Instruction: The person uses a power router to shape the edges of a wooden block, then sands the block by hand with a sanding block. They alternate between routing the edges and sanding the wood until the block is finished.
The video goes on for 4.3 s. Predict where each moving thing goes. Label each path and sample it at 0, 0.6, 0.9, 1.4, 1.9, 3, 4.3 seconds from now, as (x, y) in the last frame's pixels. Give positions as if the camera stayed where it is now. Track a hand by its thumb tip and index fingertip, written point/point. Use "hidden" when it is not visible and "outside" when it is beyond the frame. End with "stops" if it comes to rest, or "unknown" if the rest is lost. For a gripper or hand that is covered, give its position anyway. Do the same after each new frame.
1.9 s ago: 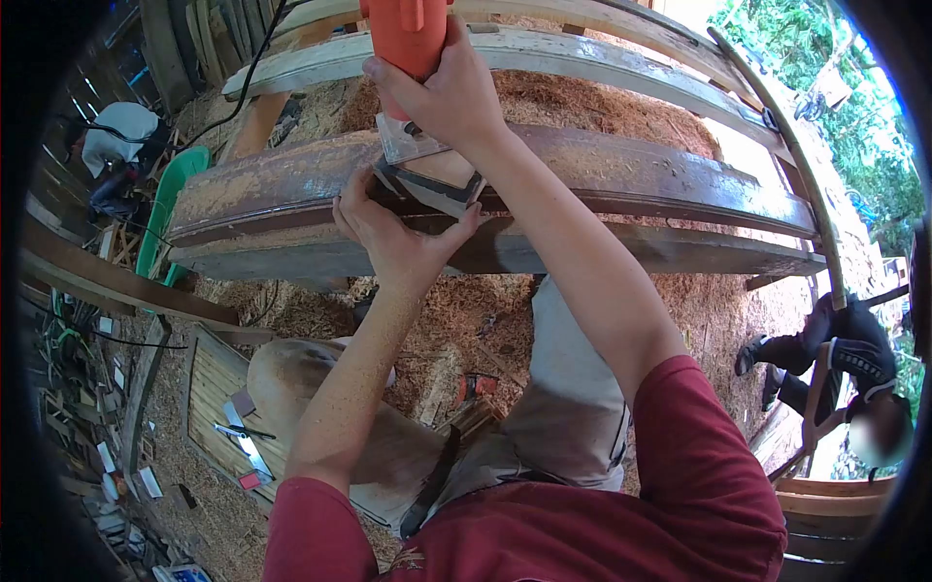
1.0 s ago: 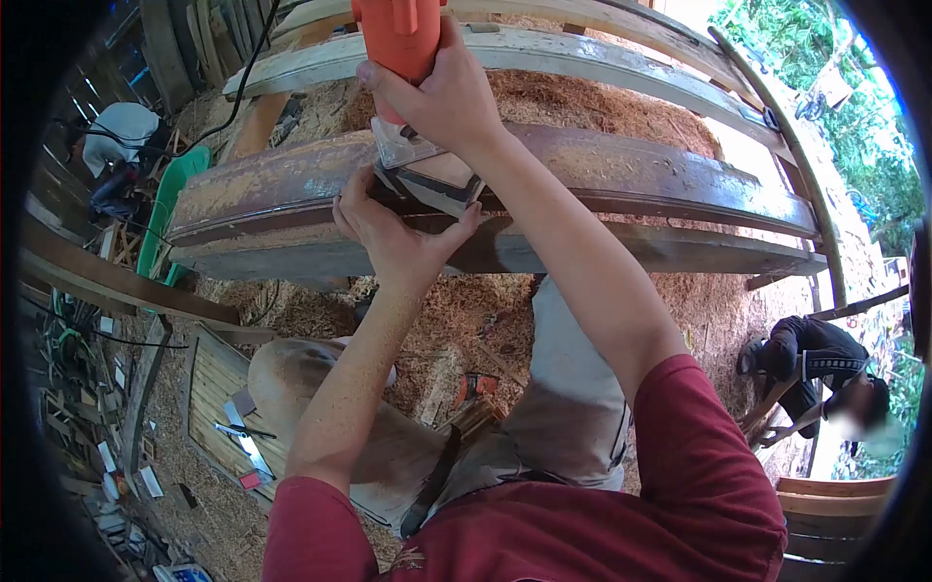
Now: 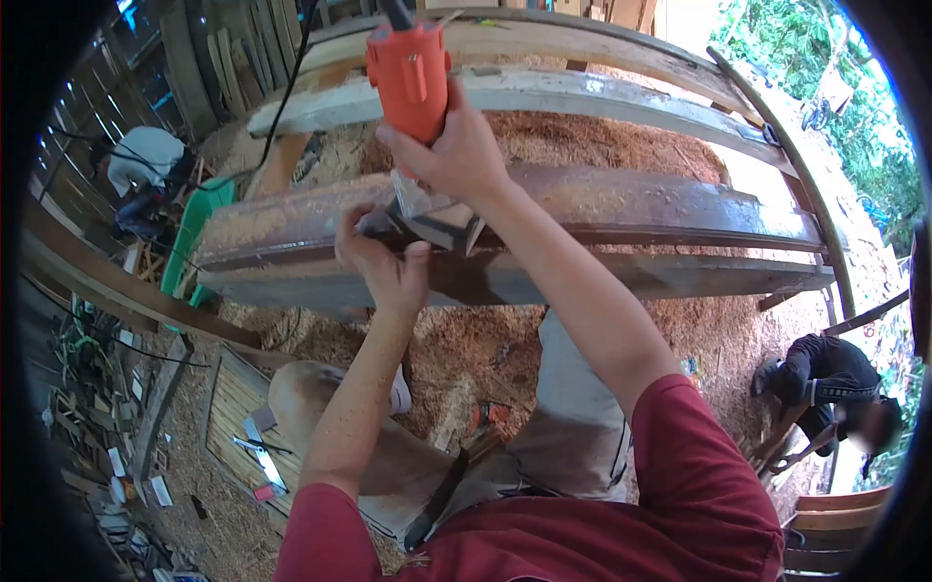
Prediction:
orange power router: (417, 119) (445, 99) (455, 91) (522, 84) (611, 61) (625, 79) (454, 172)
dark-framed recessed wooden block: (441, 224) (460, 220) (460, 220) (460, 220) (460, 220) (471, 211) (282, 231)
left hand: (426, 241)/(357, 206) (433, 49)/(393, 15) (439, 32)/(400, 5) outside (416, 132)/(400, 95) (485, 248)/(461, 194) (224, 252)/(271, 178)
right hand: (386, 138)/(427, 96) (389, 140)/(434, 95) (393, 136)/(433, 72) (425, 116)/(470, 62) (540, 71)/(570, 42) (600, 61)/(598, 62) (431, 169)/(465, 177)

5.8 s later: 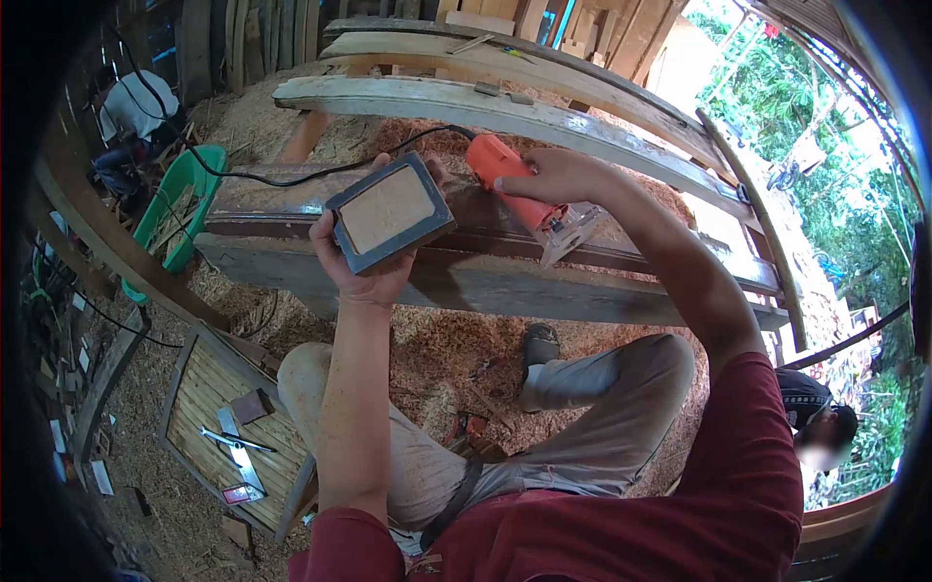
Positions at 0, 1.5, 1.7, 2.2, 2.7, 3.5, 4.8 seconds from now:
orange power router: (527, 192) (536, 191) (534, 189) (530, 172) stops
dark-framed recessed wooden block: (389, 212) (407, 213) (405, 215) (380, 231) (240, 487) (247, 484) (648, 198)
small brown sanding block: (250, 406) (250, 406) (250, 406) (250, 406) (250, 406) (246, 391) (664, 213)
left hand: (320, 208)/(391, 155) (337, 196)/(398, 178) (336, 196)/(410, 179) (304, 217)/(360, 189) (210, 512)/(213, 473) (221, 518)/(222, 464) (622, 163)/(598, 160)
right hand: (499, 186)/(536, 180) (486, 179)/(515, 162) (494, 167)/(527, 148) (399, 246)/(392, 190) (219, 429)/(208, 404) (260, 401)/(248, 378) (668, 209)/(662, 186)

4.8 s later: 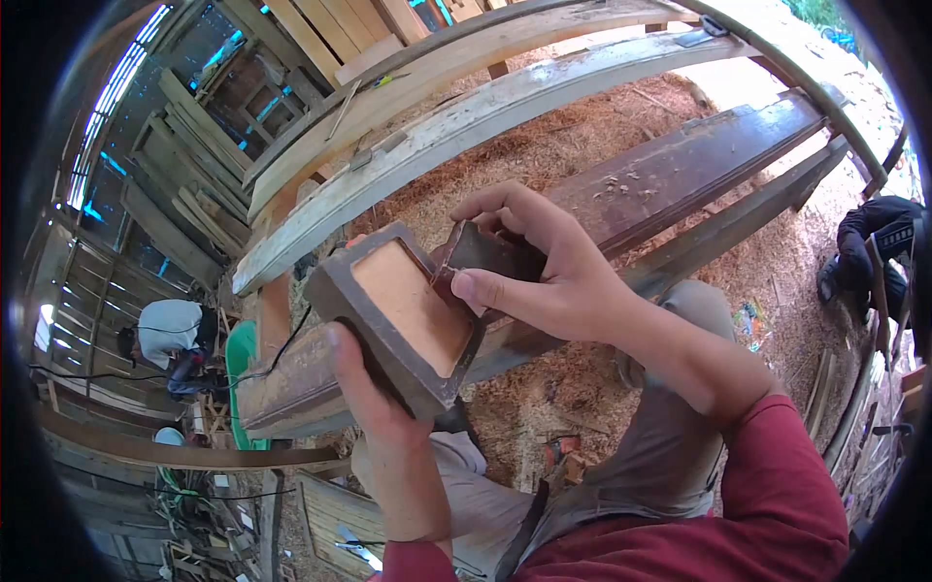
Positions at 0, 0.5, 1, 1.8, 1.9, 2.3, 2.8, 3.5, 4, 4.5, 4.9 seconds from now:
dark-framed recessed wooden block: (398, 317) (341, 322) (401, 365) (397, 396) (399, 392) (412, 386) (410, 381) (380, 386) (404, 398) (427, 394) (427, 387)
small brown sanding block: (488, 268) (447, 304) (454, 290) (447, 310) (447, 308) (457, 303) (457, 295) (446, 342) (461, 313) (466, 317) (458, 309)
left hand: (319, 327)/(363, 273) (249, 361)/(282, 263) (314, 423)/(338, 285) (317, 447)/(311, 318) (312, 450)/(333, 310) (327, 446)/(327, 312) (318, 441)/(338, 304) (327, 457)/(291, 301) (331, 454)/(338, 307) (371, 466)/(345, 302) (360, 454)/(352, 296)
right hand: (462, 282)/(463, 223) (418, 332)/(427, 260) (429, 324)/(444, 235) (415, 349)/(439, 277) (419, 342)/(447, 270) (423, 341)/(451, 270) (425, 336)/(452, 265) (421, 383)/(435, 320) (423, 336)/(461, 283) (431, 339)/(470, 291) (427, 330)/(468, 279)

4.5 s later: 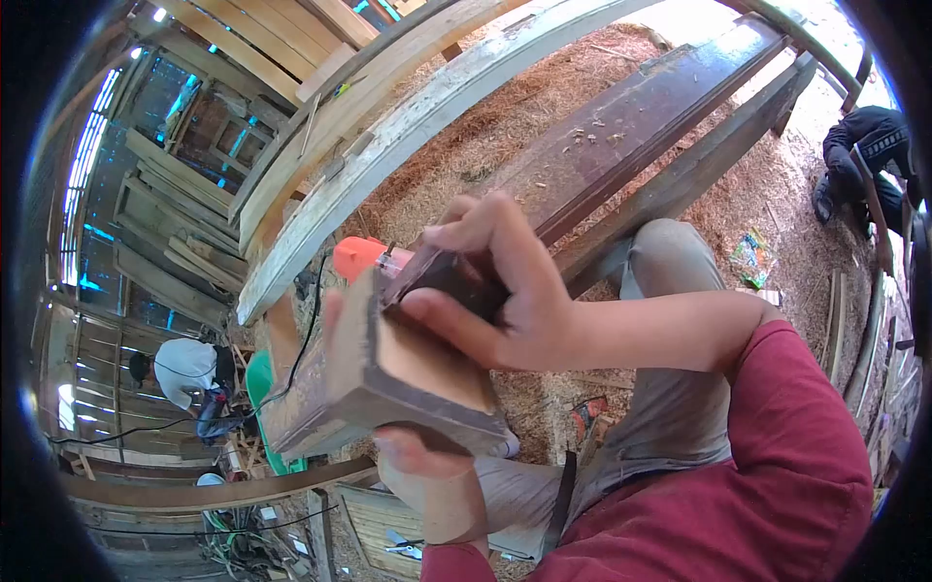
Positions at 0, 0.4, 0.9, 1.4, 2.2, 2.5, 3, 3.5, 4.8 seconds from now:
dark-framed recessed wooden block: (415, 367) (416, 361) (402, 363) (425, 358) (392, 362) (395, 363) (401, 364) (425, 361) (342, 356)
small brown sanding block: (444, 285) (439, 280) (435, 288) (447, 275) (433, 287) (429, 290) (429, 290) (445, 271) (432, 261)
left hand: (366, 445)/(325, 295) (356, 436)/(332, 289) (336, 431)/(328, 298) (373, 404)/(343, 298) (395, 381)/(344, 318) (337, 412)/(331, 298) (368, 420)/(342, 303) (384, 416)/(345, 306) (264, 416)/(264, 302)
right hand: (409, 312)/(437, 256) (407, 305)/(435, 246) (400, 310)/(427, 254) (408, 295)/(439, 241) (399, 308)/(426, 253) (403, 304)/(431, 246) (396, 312)/(422, 253) (405, 289)/(434, 229) (426, 248)/(386, 239)

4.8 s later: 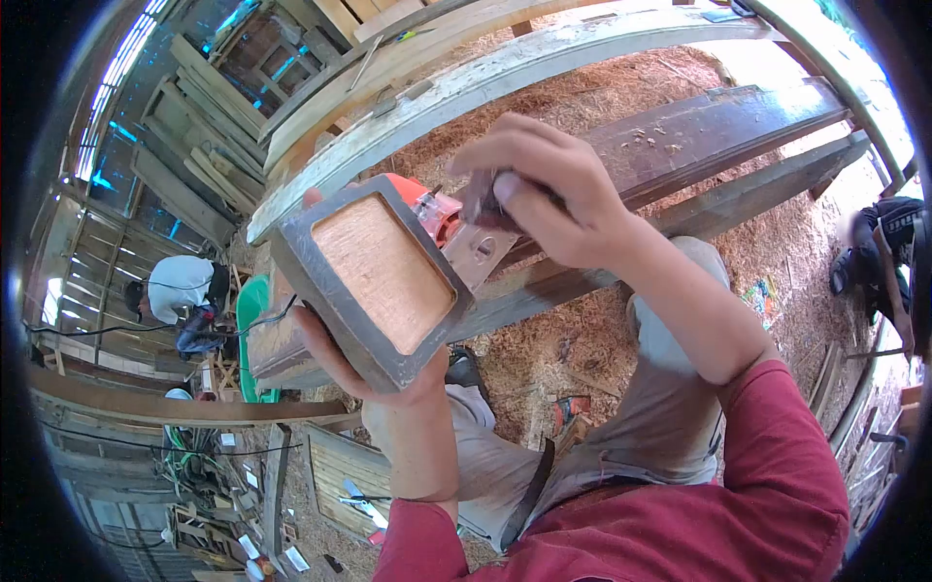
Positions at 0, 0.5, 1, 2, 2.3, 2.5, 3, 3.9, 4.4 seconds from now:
dark-framed recessed wooden block: (374, 279) (390, 293) (369, 275) (420, 257) (418, 258) (405, 264) (393, 282) (448, 297) (397, 288)
small brown sanding block: (502, 202) (471, 228) (493, 292) (502, 176) (500, 182) (494, 195) (497, 215) (558, 141) (492, 196)
left hand: (272, 326)/(303, 205) (285, 313)/(331, 197) (267, 300)/(312, 225) (271, 317)/(420, 201) (313, 297)/(408, 218) (306, 314)/(365, 242) (355, 360)/(346, 276) (366, 393)/(370, 277) (328, 381)/(316, 256)
right hand: (497, 189)/(463, 167) (480, 253)/(437, 235) (478, 299)/(442, 288) (490, 163)/(484, 121) (481, 174)/(483, 131) (476, 190)/(469, 148) (464, 227)/(468, 179) (548, 123)/(559, 89) (467, 221)/(465, 154)

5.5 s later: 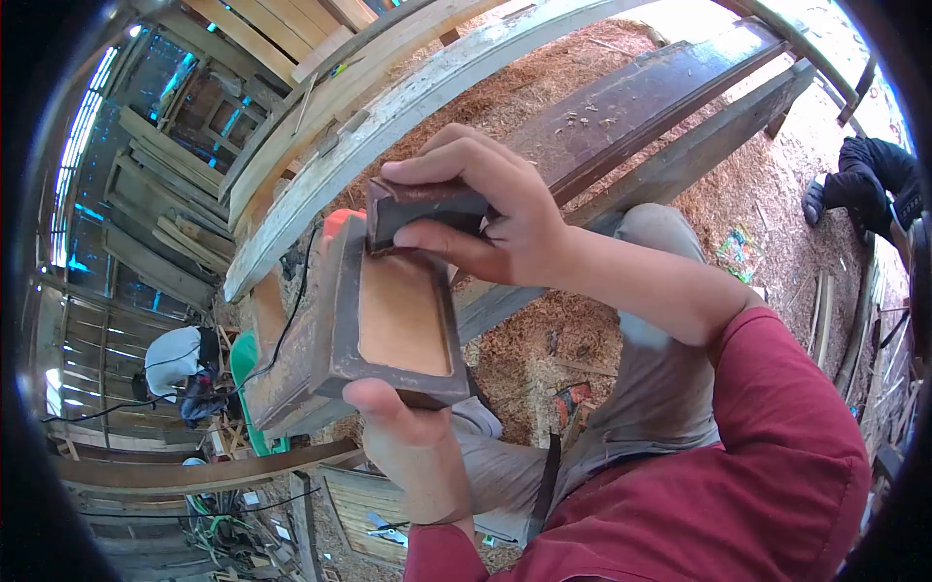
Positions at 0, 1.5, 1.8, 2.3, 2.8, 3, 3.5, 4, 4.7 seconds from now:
dark-framed recessed wooden block: (393, 316) (374, 314) (379, 314) (402, 332) (396, 327) (383, 328) (395, 325) (395, 324) (402, 316)
small brown sanding block: (424, 215) (403, 237) (411, 244) (414, 249) (411, 250) (406, 253) (416, 247) stops
left hand: (344, 407)/(326, 257) (295, 410)/(314, 270) (293, 408)/(311, 273) (327, 426)/(316, 245) (288, 408)/(316, 242) (270, 409)/(312, 239) (284, 394)/(324, 237) (301, 392)/(331, 233) (299, 385)/(329, 234)
right hand: (404, 242)/(389, 180) (391, 252)/(399, 208) (395, 280)/(395, 218) (388, 293)/(395, 220) (389, 290)/(401, 224) (386, 292)/(395, 225) (393, 287)/(401, 228) (392, 283)/(398, 227) (396, 274)/(408, 221)

